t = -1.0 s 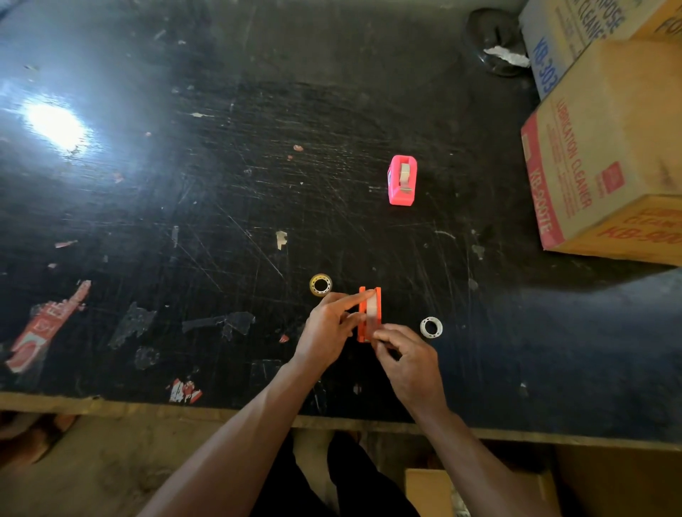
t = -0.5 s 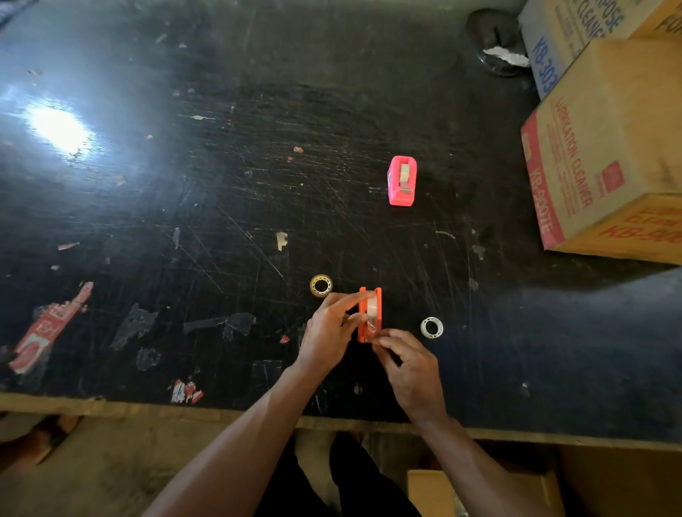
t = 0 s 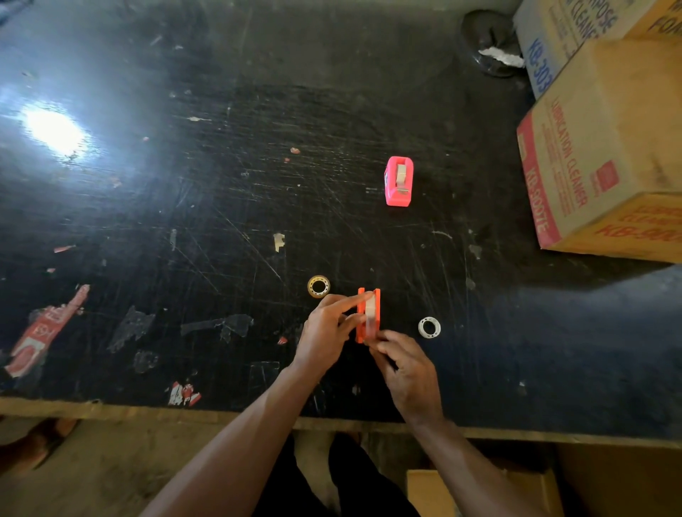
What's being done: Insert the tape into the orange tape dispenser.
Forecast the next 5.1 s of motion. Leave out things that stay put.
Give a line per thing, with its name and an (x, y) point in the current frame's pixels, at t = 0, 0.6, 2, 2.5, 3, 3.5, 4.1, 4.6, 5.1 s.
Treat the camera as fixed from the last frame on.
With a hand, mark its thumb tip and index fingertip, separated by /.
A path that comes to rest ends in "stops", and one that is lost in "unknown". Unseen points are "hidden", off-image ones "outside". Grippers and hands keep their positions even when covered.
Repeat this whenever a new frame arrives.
orange tape dispenser: (369, 316) (370, 316) (372, 314) (377, 205) (368, 182) stops
white tape roll: (428, 327) (428, 327) (428, 327) (428, 327) (428, 327) (428, 327) (428, 327) (428, 327) (424, 312)
left hand: (359, 318)/(365, 291) (362, 316)/(367, 288) (332, 232)/(325, 205) (336, 228)/(323, 197) (336, 228)/(324, 198) (336, 229)/(324, 196) (350, 310)/(324, 271) (342, 329)/(307, 292) (332, 294)/(318, 274)
right hand: (373, 355)/(371, 343) (373, 356)/(369, 341) (353, 328)/(385, 321) (361, 221)/(383, 214) (353, 197)/(376, 193) (348, 195)/(381, 191) (375, 319)/(402, 303) (423, 345)/(449, 327) (417, 320)/(430, 307)

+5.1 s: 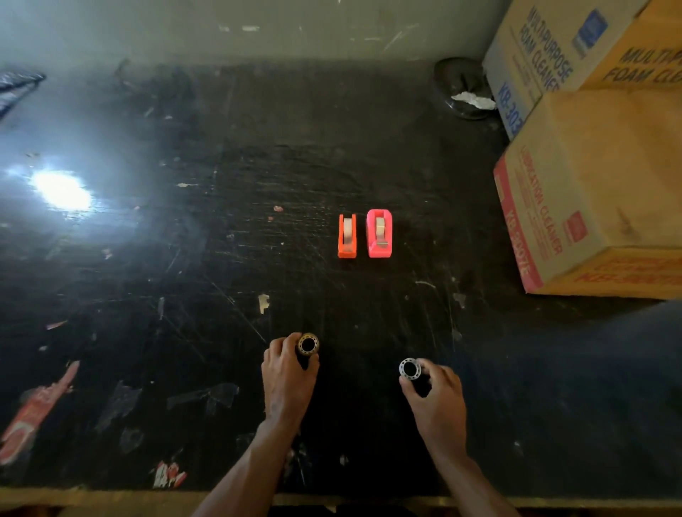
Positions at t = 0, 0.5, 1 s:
yellowish tape roll: (308, 344) (346, 281) (349, 281)
white tape roll: (410, 369) (383, 285) (379, 282)
left hand: (316, 357)/(301, 335) (351, 287)/(338, 270) (357, 284)/(333, 261)
right hand: (402, 379)/(416, 363) (377, 289)/(389, 277) (369, 284)/(389, 264)

